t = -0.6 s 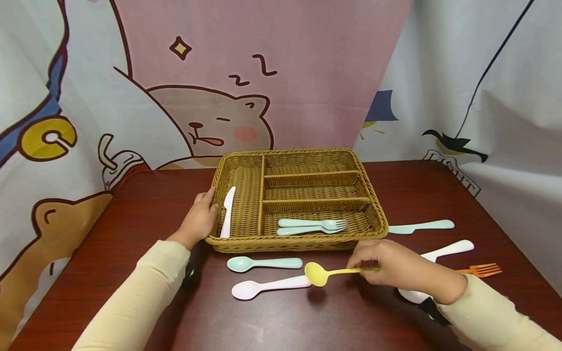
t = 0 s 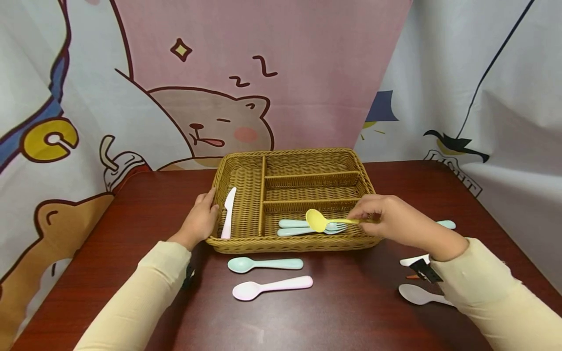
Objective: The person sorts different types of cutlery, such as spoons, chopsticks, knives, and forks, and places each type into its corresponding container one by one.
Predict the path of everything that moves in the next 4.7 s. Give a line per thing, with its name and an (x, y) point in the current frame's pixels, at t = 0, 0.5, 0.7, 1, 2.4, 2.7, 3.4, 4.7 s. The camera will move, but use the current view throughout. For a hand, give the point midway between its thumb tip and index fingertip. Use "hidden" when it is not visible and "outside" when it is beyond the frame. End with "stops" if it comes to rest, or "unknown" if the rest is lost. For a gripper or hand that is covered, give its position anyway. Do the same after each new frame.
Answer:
yellow plastic spoon: (332, 221) (321, 193) (319, 187) (316, 174) (310, 166) (311, 171) hidden hidden
right hand: (360, 224) (348, 197) (346, 191) (343, 177) (333, 165) (332, 168) (329, 169) (310, 163)

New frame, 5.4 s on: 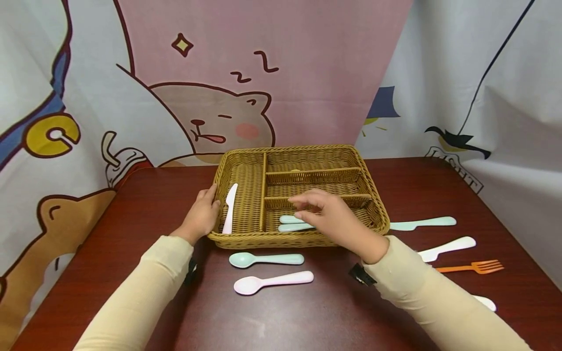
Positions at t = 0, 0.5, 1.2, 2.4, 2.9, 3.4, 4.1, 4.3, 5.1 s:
pink plastic spoon: (274, 281) (274, 281) (274, 281) (273, 283) (270, 278) (275, 248) (294, 197) (300, 184) (311, 162)
right hand: (298, 208) (294, 243) (293, 273) (299, 284) (297, 279) (304, 250) (320, 201) (325, 189) (335, 166)

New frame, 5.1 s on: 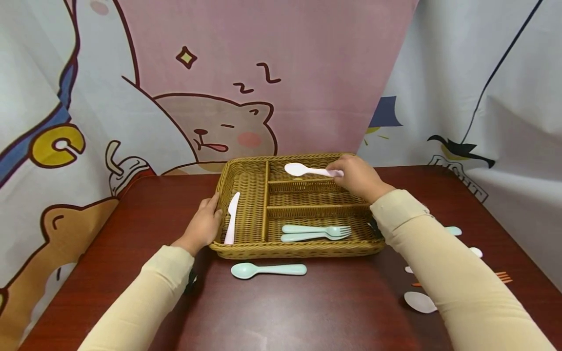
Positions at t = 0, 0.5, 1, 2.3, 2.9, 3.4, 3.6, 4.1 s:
right hand: (337, 175) (337, 175) (338, 175) (335, 174) (330, 169) (320, 172) (317, 179) (307, 201)

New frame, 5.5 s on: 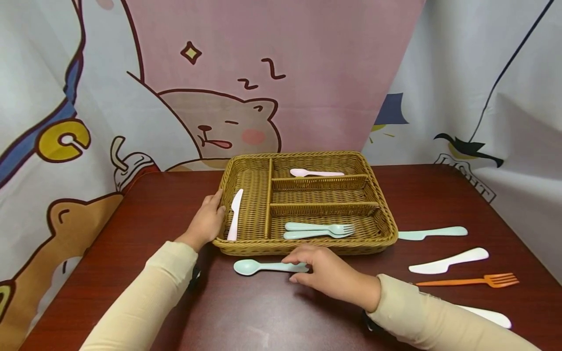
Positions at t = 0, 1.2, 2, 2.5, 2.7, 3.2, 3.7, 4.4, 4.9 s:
mint green plastic spoon: (271, 266) (271, 267) (272, 270) (269, 268) (269, 264) (279, 236) (293, 206) (303, 181) (306, 172)
right hand: (292, 272) (292, 271) (295, 273) (295, 273) (296, 268) (306, 241) (317, 211) (326, 186) (329, 177)

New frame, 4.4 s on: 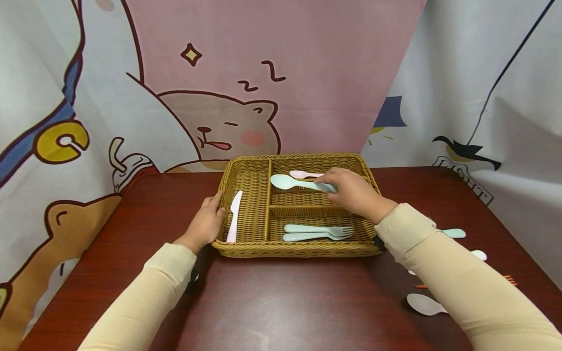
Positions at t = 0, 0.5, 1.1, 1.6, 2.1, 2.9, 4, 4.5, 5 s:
mint green plastic spoon: (303, 183) (305, 174) (311, 169) (311, 173) (309, 175) hidden hidden hidden hidden
right hand: (326, 188) (328, 179) (334, 174) (334, 175) (333, 175) (335, 173) (361, 172) (384, 186) (409, 208)

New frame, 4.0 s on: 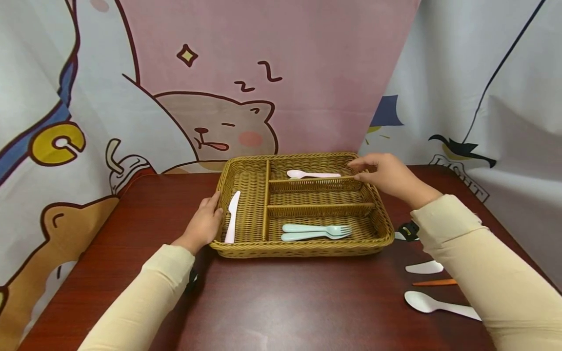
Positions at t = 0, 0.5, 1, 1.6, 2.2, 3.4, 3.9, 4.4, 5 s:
white plastic spoon: (449, 307) (449, 307) (449, 307) (449, 307) (449, 307) (454, 308) (453, 307) (451, 303) (448, 287)
right hand: (358, 171) (381, 185) (407, 207) (438, 235) (465, 272) (475, 313) (476, 316) (475, 314) (468, 295)

